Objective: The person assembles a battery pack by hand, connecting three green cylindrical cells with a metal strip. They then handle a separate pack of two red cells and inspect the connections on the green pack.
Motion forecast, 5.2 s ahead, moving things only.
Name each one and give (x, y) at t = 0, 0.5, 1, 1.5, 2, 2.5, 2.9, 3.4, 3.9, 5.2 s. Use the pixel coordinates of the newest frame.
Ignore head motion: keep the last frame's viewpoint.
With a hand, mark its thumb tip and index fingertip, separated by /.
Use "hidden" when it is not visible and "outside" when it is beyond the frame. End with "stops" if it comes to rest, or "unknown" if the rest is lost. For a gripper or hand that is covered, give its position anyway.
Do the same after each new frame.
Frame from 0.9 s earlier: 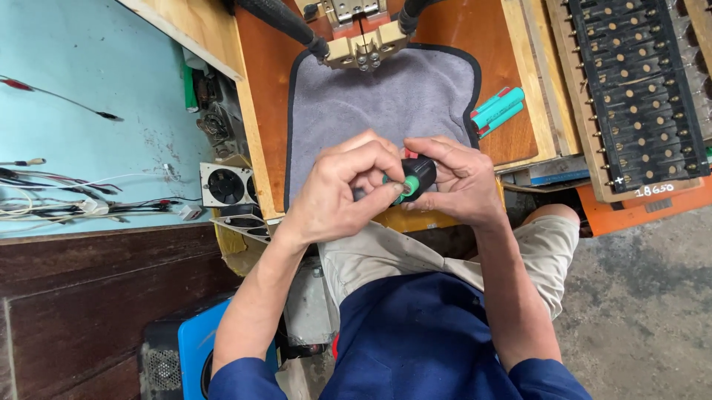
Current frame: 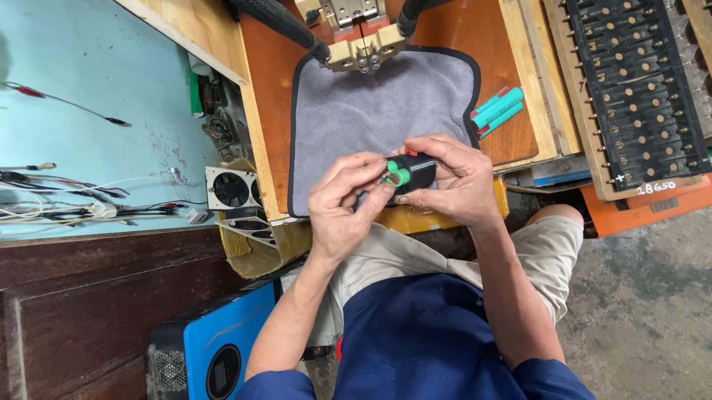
green three-cell battery pack wrapped in black tape: (409, 173) (403, 153) (386, 141) (389, 143) (389, 141) (386, 140) (375, 134) (381, 138) (385, 142) (385, 157)
left hand: (391, 185)/(386, 162) (398, 172)/(378, 147) (404, 158)/(360, 127) (406, 157)/(364, 134) (405, 154)/(366, 132) (404, 148)/(366, 124) (382, 130)/(362, 110) (396, 168)/(358, 107) (402, 176)/(364, 125) (405, 165)/(374, 146)
right hand: (397, 200)/(407, 142) (381, 175)/(399, 123) (394, 163)/(410, 118) (398, 159)/(411, 114) (401, 154)/(408, 115) (399, 155)/(404, 118) (388, 171)/(405, 122) (397, 160)/(408, 130) (401, 162)/(412, 132) (400, 164)/(396, 144)

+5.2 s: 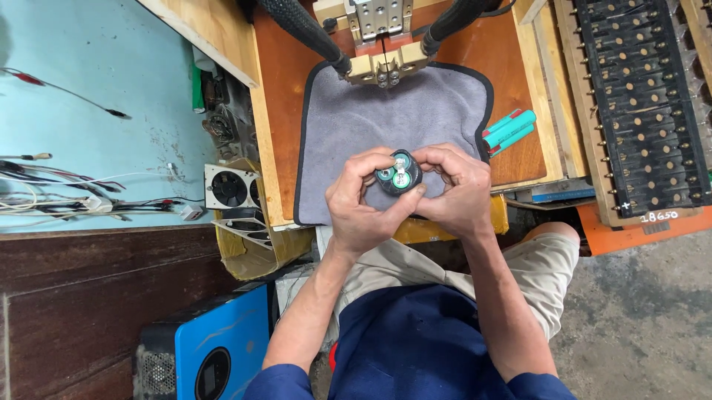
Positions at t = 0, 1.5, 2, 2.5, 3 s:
green three-cell battery pack wrapped in black tape: (398, 173) (396, 183) (394, 185) (408, 176) (426, 182)
left hand: (419, 183)/(390, 163) (422, 198)/(398, 156) (418, 205)/(390, 151) unknown
right hand: (412, 181)/(409, 161) (392, 200)/(409, 169) (390, 203)/(405, 168) (425, 200)/(420, 168) (447, 196)/(441, 164)

